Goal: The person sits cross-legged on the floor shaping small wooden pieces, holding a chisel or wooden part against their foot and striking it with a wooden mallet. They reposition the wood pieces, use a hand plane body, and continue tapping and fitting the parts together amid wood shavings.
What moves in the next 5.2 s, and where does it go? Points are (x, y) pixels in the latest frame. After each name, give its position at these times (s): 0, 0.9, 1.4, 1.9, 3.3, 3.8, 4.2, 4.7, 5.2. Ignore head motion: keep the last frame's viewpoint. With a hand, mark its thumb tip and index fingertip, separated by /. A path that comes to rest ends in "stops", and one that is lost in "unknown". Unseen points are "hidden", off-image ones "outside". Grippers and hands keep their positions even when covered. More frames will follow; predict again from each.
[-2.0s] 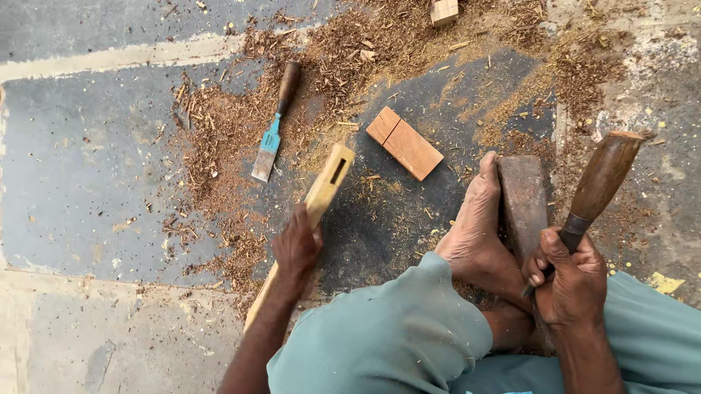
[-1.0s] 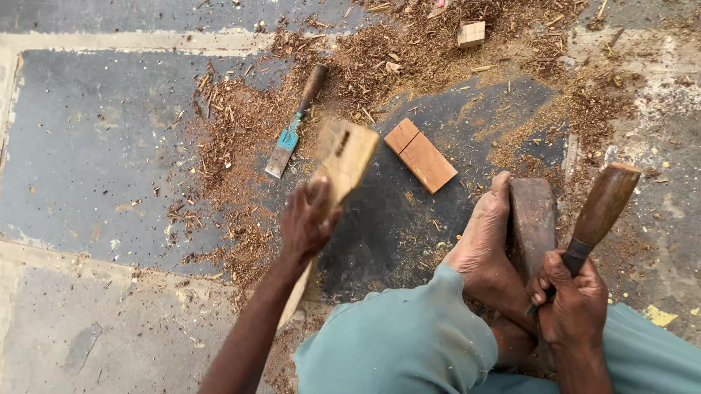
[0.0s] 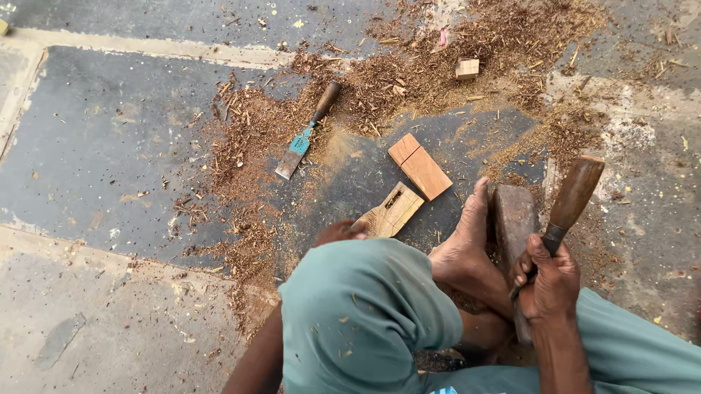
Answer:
pale wooden piece with slots: (381, 219) (393, 227) stops
narrow dark-bladed chisel with wooden handle: (556, 228) (396, 165) (410, 169) (409, 174) (417, 181) (424, 173) (430, 167) (437, 159) (390, 210)
dark wooden club mallet: (516, 235) (521, 260) (526, 258) (521, 252) (556, 213) (424, 179) (417, 187) (499, 234) (497, 269)
left hand: (358, 232)/(355, 212) (427, 167)/(409, 177) (438, 175)/(424, 175) (436, 181)/(426, 176) (437, 188)/(430, 183) (420, 186)/(408, 162) (415, 187)/(414, 179) (451, 173)/(440, 169) (415, 209)/(401, 209)
right hand: (534, 239)/(534, 246) (492, 252)/(554, 224) (524, 240)/(513, 243) (516, 235)/(507, 240) (469, 240)/(515, 159) (438, 231)/(470, 137) (440, 248)/(443, 163) (486, 254)/(535, 202) (485, 257)/(502, 240)

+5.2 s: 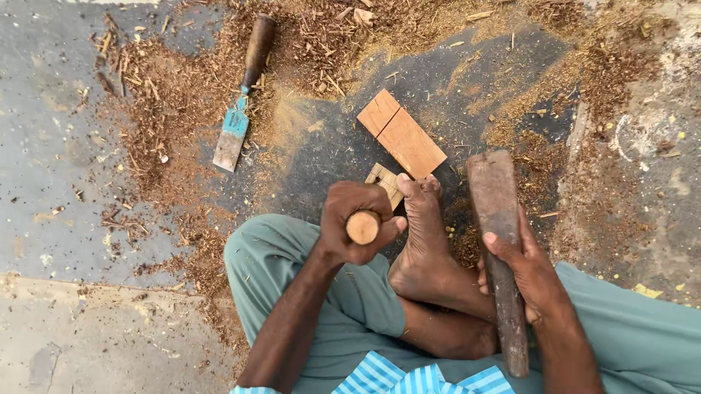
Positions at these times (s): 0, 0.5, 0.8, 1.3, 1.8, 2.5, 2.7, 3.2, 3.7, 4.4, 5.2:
narrow dark-bladed chisel with wooden handle: (365, 222) (320, 202) (316, 229) (322, 232) (330, 238) (327, 210) (338, 205) (337, 184) (336, 169) (326, 175) (307, 185)
dark wooden club mallet: (501, 246) (499, 241) (501, 234) (501, 236) (499, 236) (496, 234) (512, 195) (382, 213) (386, 206) (353, 174) (527, 247)
left hand: (397, 216)/(378, 220) (353, 211)/(321, 186) (341, 206)/(329, 212) (349, 209)/(338, 221) (353, 210)/(344, 222) (349, 182)/(339, 196) (363, 176)/(352, 189) (361, 169)/(349, 165) (369, 152)/(357, 135) (382, 153)/(365, 133) (326, 159)/(315, 167)
right hand: (488, 242)/(507, 207) (486, 236)/(505, 202) (487, 232)/(504, 200) (488, 231)/(507, 200) (487, 233)/(505, 200) (482, 234)/(518, 196) (487, 256)/(565, 160) (442, 284)/(378, 192) (420, 294)/(389, 178) (408, 266)/(390, 166) (517, 262)/(533, 222)

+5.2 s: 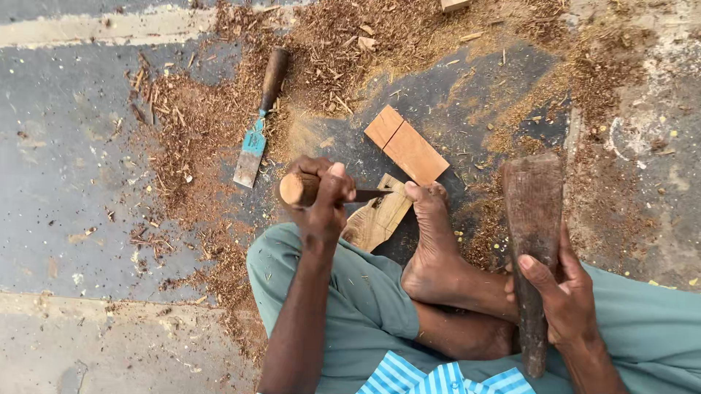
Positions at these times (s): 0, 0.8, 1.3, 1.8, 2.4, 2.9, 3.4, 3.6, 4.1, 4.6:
narrow dark-bladed chisel with wooden handle: (323, 192) (352, 187) (372, 193) (368, 218) (294, 245) (288, 216) stops
dark wooden club mallet: (535, 246) (528, 164) (396, 185) (535, 220) (519, 227) (530, 217) (524, 213) (523, 213) (524, 220) (521, 233)
wide teal-bladed chisel: (261, 118) (261, 118) (261, 118) (261, 118) (261, 118) (267, 118) (295, 79) (339, 163) (338, 174) (330, 181)
left hand: (340, 168)/(330, 175) (385, 176)/(367, 171) (400, 182)/(384, 161) (393, 201)/(386, 204) (375, 170)/(351, 174) (329, 95)/(292, 74) (309, 101)/(301, 64) (362, 174)/(350, 135) (370, 171)/(360, 165) (356, 176)/(347, 169)
right hand: (527, 261)/(539, 223) (511, 296)/(585, 172) (447, 264)/(417, 169) (530, 257)/(576, 188) (511, 223)/(527, 197) (520, 210)/(536, 188) (508, 212)/(525, 185) (511, 208)/(521, 191) (503, 213)/(521, 195) (503, 215)/(523, 192)

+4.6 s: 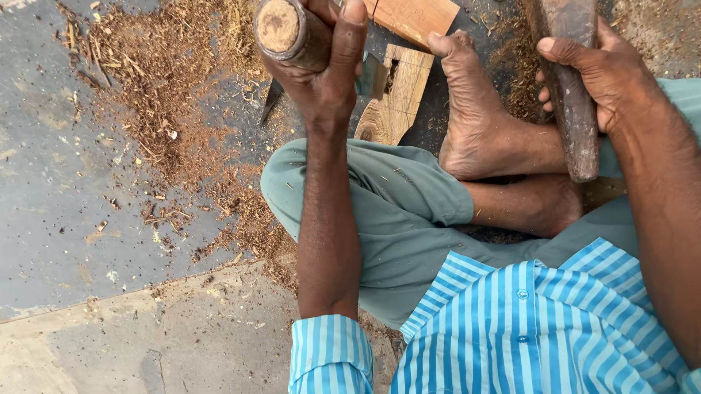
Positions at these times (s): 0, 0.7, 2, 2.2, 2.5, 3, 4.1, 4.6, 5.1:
dark wooden club mallet: (567, 66) (569, 73) (566, 73) (565, 68) (641, 27) (455, 7) (581, 32) (627, 22) (553, 21)
wide teal-bladed chisel: (323, 53) (350, 46) (358, 42) (360, 41) (397, 45) hidden (356, 43) outside (411, 57)
left hand: (352, 22)/(338, 19) (352, 6)/(340, 13) unknown
right hand: (542, 47)/(558, 17) (545, 51)/(561, 18) (544, 53)/(556, 23) (546, 57)/(572, 22) (574, 120)/(557, 69) (524, 113)/outside (565, 150)/outside (588, 150)/outside (544, 149)/(656, 16)

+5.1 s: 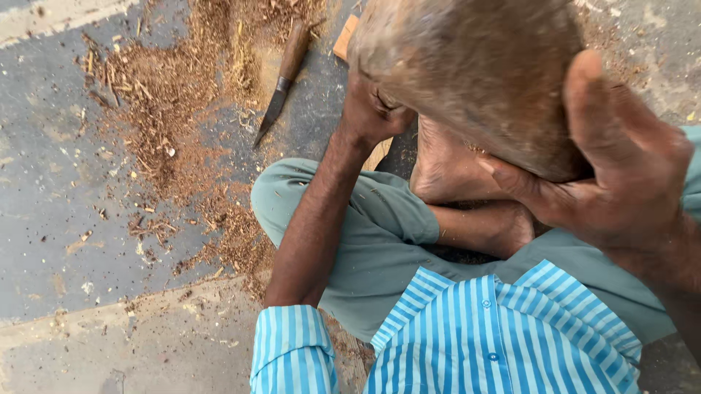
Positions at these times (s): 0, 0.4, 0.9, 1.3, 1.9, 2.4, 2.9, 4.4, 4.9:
dark wooden club mallet: (476, 77) (413, 82) (437, 61) (554, 139) (530, 140) (535, 140) (565, 100) (669, 107) (581, 68)
wide teal-bladed chisel: (386, 98) (382, 96) (377, 92) (352, 42) (347, 72) (353, 54) (359, 71) (381, 34) (377, 36)
left hand: (415, 101)/(415, 75) (404, 101)/(397, 66) (406, 95)/(401, 86) (399, 50)/(351, 20) (395, 63)/(376, 77) (395, 45)/(385, 53) (398, 67)/(383, 71) (416, 45)/(402, 13) (407, 45)/(397, 25)
right hand: (482, 171)/(530, 76) (457, 171)/(455, 79) (469, 159)/(509, 48) (510, 181)/(523, 142) (497, 190)/(512, 159) (502, 190)/(513, 157) (533, 160)/(539, 131) (655, 103)/(653, 79) unknown

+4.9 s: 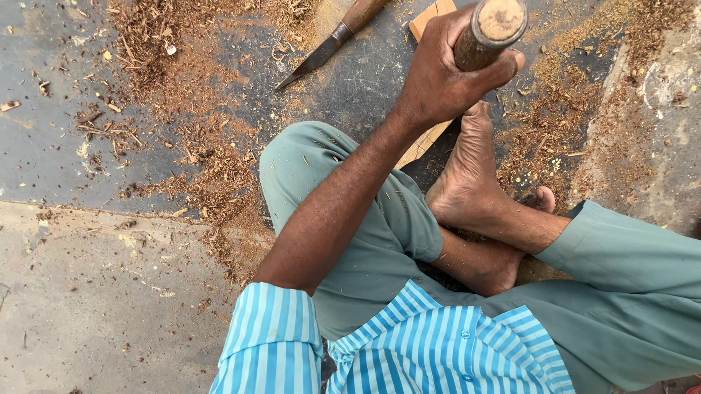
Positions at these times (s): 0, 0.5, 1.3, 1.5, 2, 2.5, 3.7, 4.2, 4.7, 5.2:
dark wooden club mallet: (636, 158) (588, 47) (577, 69) (681, 86) (655, 137) (639, 138) outside (542, 83) (643, 121) (651, 149)
wide teal-bladed chisel: (485, 37) (467, 62) (483, 74) (487, 77) (491, 26) (508, 42) (488, 54) (477, 45) (464, 36) (484, 61)
left hand: (515, 63)/(511, 37) (515, 74)/(513, 46) (517, 101)/(514, 73) (526, 96)/(518, 63) (530, 57)/(506, 54) (536, 69)/(523, 57) (520, 76)/(504, 68) (477, 107)/(470, 96) (510, 58)/(500, 45) (510, 83)/(503, 70)

